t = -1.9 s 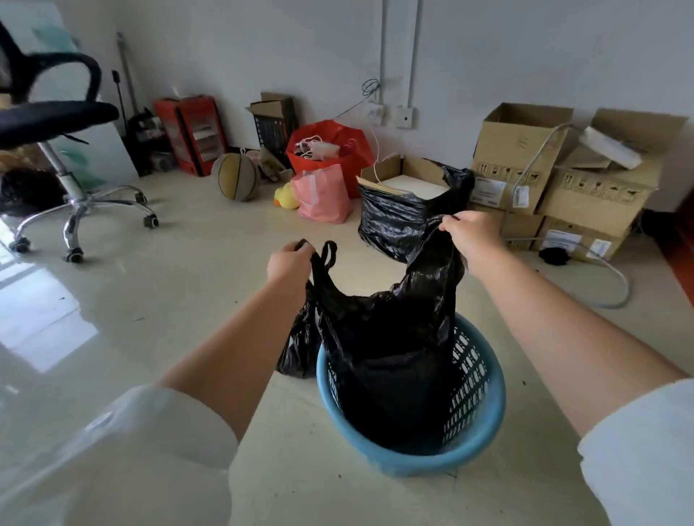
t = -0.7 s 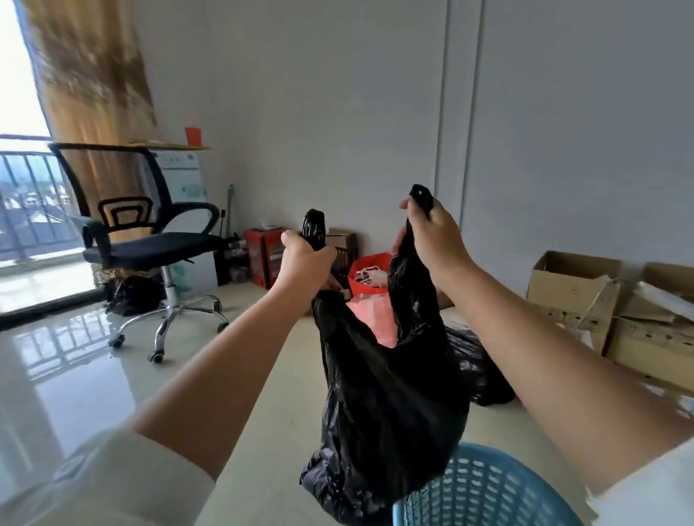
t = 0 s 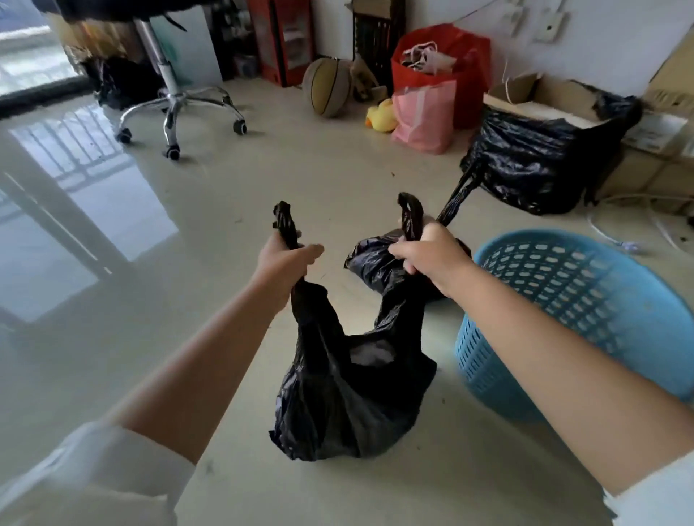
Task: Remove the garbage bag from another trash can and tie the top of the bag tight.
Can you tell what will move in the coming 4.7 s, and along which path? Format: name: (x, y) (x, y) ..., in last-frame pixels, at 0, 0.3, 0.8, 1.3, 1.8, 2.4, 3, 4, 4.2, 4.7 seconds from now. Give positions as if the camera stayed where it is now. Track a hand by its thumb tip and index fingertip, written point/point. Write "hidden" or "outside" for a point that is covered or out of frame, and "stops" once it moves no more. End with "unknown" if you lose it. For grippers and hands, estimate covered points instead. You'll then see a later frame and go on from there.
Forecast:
black garbage bag: (352, 390) (354, 395) (354, 376) (371, 390) (368, 403) (363, 412) (370, 414) (374, 402) (377, 390) (386, 399)
left hand: (319, 251)/(309, 241) (340, 323)/(327, 288) (269, 293)/(290, 309) (295, 305)/(305, 322) (338, 356)/(344, 362) (340, 371)/(339, 367) (349, 319)/(364, 355) (356, 336)/(357, 331) (342, 308)/(350, 307) (358, 331)/(356, 331)
right hand: (388, 246)/(398, 234) (383, 308)/(379, 276) (398, 276)/(391, 292) (410, 301)/(413, 311) (372, 313)/(362, 319) (363, 341)/(355, 351) (373, 355)/(383, 364) (386, 320)/(384, 315) (388, 301)/(383, 302) (388, 298)/(394, 314)

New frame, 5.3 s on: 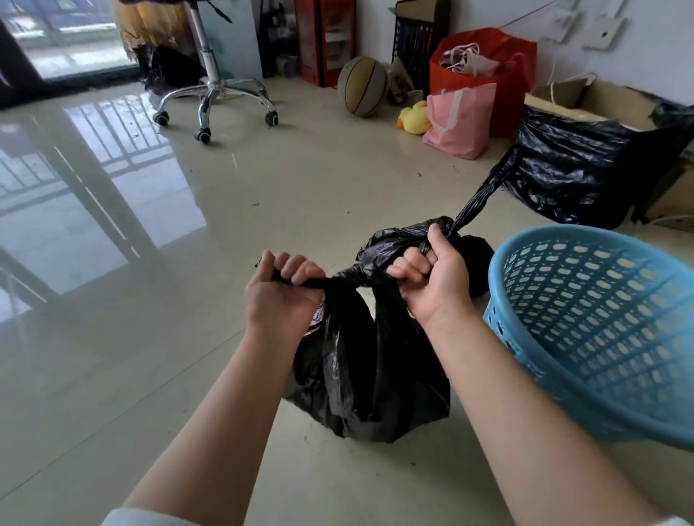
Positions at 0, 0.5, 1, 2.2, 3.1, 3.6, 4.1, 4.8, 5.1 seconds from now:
black garbage bag: (369, 363) (341, 387) (312, 395) (329, 428) (334, 435) (334, 442) (334, 444) (334, 376) (348, 387)
left hand: (271, 252)/(278, 270) (241, 357)/(225, 378) (227, 377)/(219, 369) (227, 342)/(230, 367) (298, 357)/(309, 350) (352, 355)/(320, 376) (320, 340)/(310, 369) (324, 367)/(329, 361) (331, 396)/(319, 384)
right hand: (431, 224)/(434, 262) (379, 284)/(412, 307) (364, 284)/(378, 294) (367, 326)/(362, 334) (358, 321)/(349, 326) (346, 329)/(340, 334) (353, 347)/(357, 359) (346, 386)/(361, 407) (366, 324)/(352, 324)

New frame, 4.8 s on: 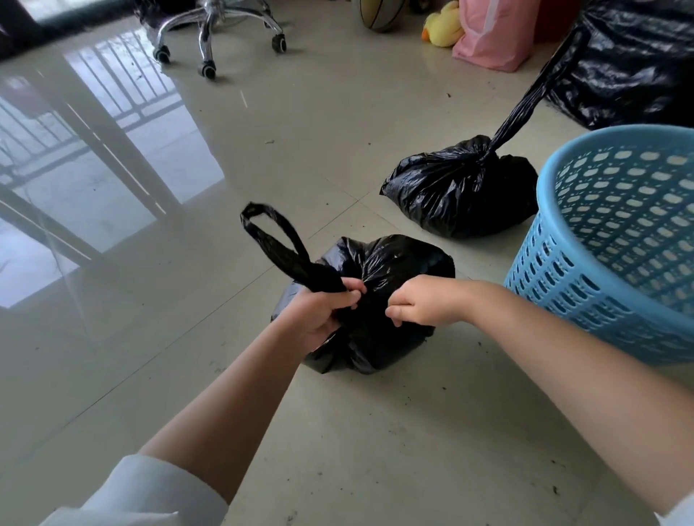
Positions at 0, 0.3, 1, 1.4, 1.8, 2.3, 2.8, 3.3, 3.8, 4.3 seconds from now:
black garbage bag: (369, 304) (384, 314) (383, 361) (380, 352) (378, 352) (379, 370) (378, 376) (366, 380) (359, 379) (377, 369)
left hand: (359, 297)/(364, 288) (366, 323)/(355, 310) (325, 302)/(325, 299) (324, 297)/(336, 283) (317, 288)/(332, 277) (333, 313)/(327, 303) (334, 311)/(334, 304) (260, 283)/(265, 310) (260, 279)/(267, 310) (349, 223)/(347, 221)
right hand: (382, 313)/(396, 334) (403, 251)/(387, 253) (382, 304)/(357, 305) (384, 302)/(360, 304) (377, 296)/(358, 299) (365, 319)/(386, 336) (355, 298)/(344, 298) (369, 337)/(388, 348) (358, 327)/(365, 333) (416, 259)/(419, 263)

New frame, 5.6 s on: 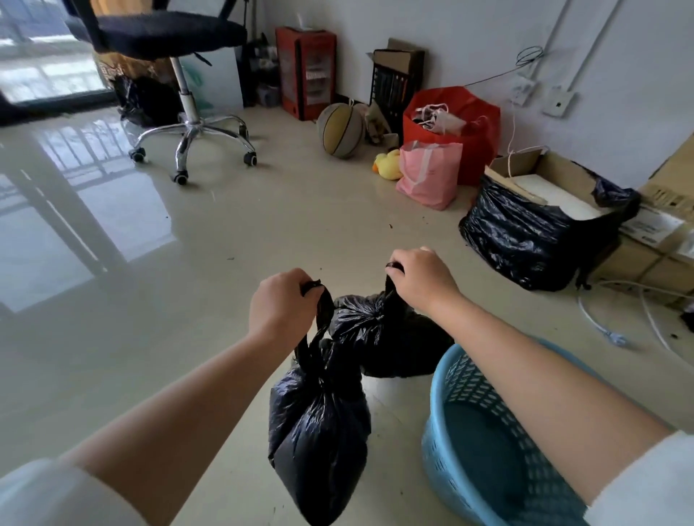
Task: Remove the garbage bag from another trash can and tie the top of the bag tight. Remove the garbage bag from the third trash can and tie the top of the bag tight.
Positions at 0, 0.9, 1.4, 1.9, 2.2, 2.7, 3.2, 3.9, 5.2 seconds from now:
black garbage bag: (320, 428) outside hidden hidden hidden hidden hidden hidden hidden

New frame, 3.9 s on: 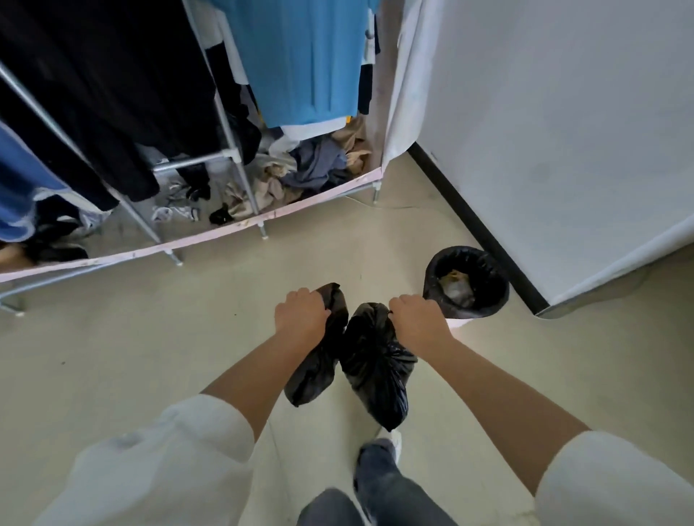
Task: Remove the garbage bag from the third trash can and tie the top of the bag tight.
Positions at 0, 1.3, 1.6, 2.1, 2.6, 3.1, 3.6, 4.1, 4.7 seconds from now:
black garbage bag: (317, 352) (324, 291) stops
tied black garbage bag: (376, 363) (368, 278) stops
black garbage bag with scraps: (466, 282) (466, 282) (466, 282) (465, 284) (457, 262) (451, 251) (456, 254) (456, 255) (454, 248)
pink trash can: (460, 319) (460, 319) (460, 319) (455, 302) (450, 274) stops
left hand: (328, 303)/(312, 299) (368, 251)/(363, 252) (425, 260)/(416, 261) (447, 300)/(428, 296) (434, 270)/(422, 267) (425, 253)/(417, 254) (446, 275)/(438, 272) (460, 277)/(452, 275) (450, 258)/(442, 254)
right hand: (394, 307)/(394, 303) (418, 242)/(415, 247) (472, 245)/(468, 246) (497, 275)/(498, 270) (489, 255)/(490, 253) (479, 240)/(482, 238) (487, 247)/(489, 253) (474, 242)/(470, 242) (478, 258)/(470, 250)

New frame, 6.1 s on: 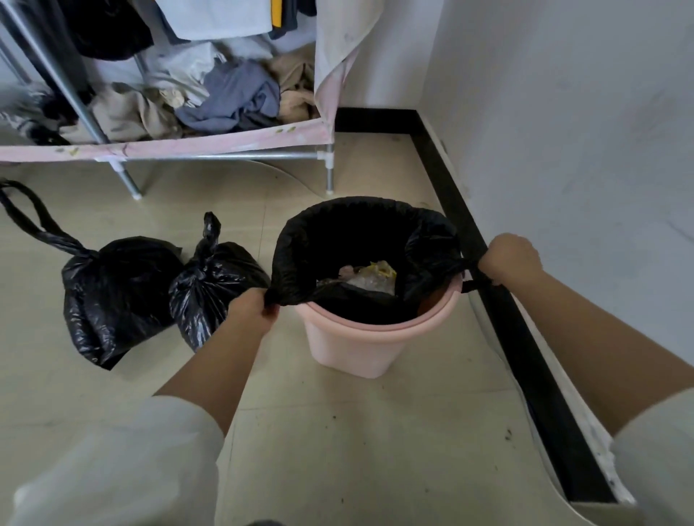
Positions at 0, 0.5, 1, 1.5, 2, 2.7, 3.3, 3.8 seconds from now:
black garbage bag with scraps: (367, 260) (373, 247) (339, 132) outside outside outside outside outside
left hand: (272, 294)/(278, 290) (295, 128)/(298, 128) outside unknown
right hand: (492, 264)/(491, 274) (462, 148)/(458, 147) outside unknown

